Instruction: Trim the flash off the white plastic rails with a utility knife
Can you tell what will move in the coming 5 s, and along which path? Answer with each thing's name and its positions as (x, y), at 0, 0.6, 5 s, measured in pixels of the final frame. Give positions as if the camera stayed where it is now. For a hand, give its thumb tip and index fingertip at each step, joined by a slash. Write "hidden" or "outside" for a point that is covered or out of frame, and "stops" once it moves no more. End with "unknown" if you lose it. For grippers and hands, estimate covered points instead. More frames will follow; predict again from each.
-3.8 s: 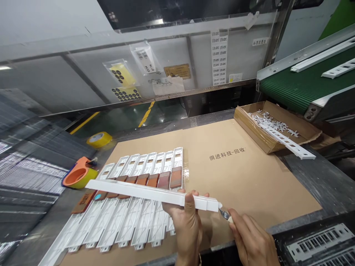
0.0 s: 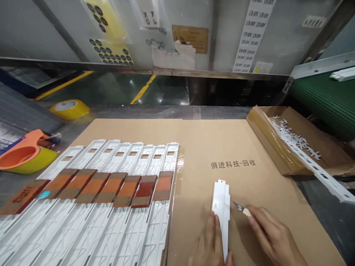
small utility knife: (244, 211) (227, 224) hidden
right hand: (252, 220)/(244, 212) (223, 226)/(214, 211) (9, 236)/outside

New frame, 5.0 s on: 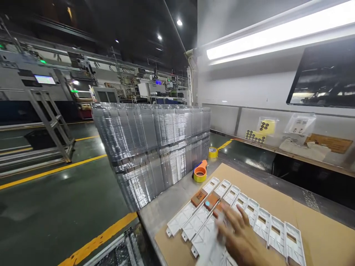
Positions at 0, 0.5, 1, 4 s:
long white plastic rail: hidden (208, 221) (208, 226) outside
right hand: (224, 231)/(216, 217) (216, 219)/(220, 209) (220, 208)/(222, 208) outside

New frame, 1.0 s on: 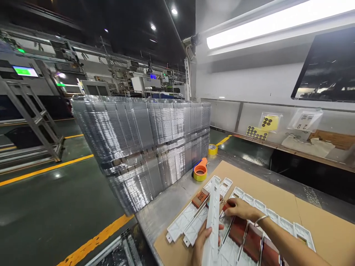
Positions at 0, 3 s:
long white plastic rail: (212, 229) outside
left hand: (211, 226)/(218, 225) outside
right hand: (223, 209)/(225, 208) outside

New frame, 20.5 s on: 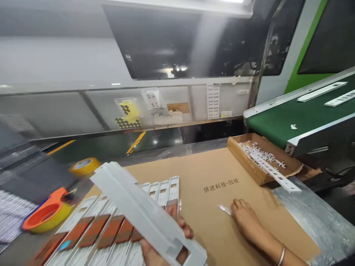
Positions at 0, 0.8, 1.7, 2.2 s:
small utility knife: (227, 211) outside outside outside
long white plastic rail: hidden (146, 239) (154, 241) (156, 240)
right hand: (236, 209)/(231, 205) outside outside outside

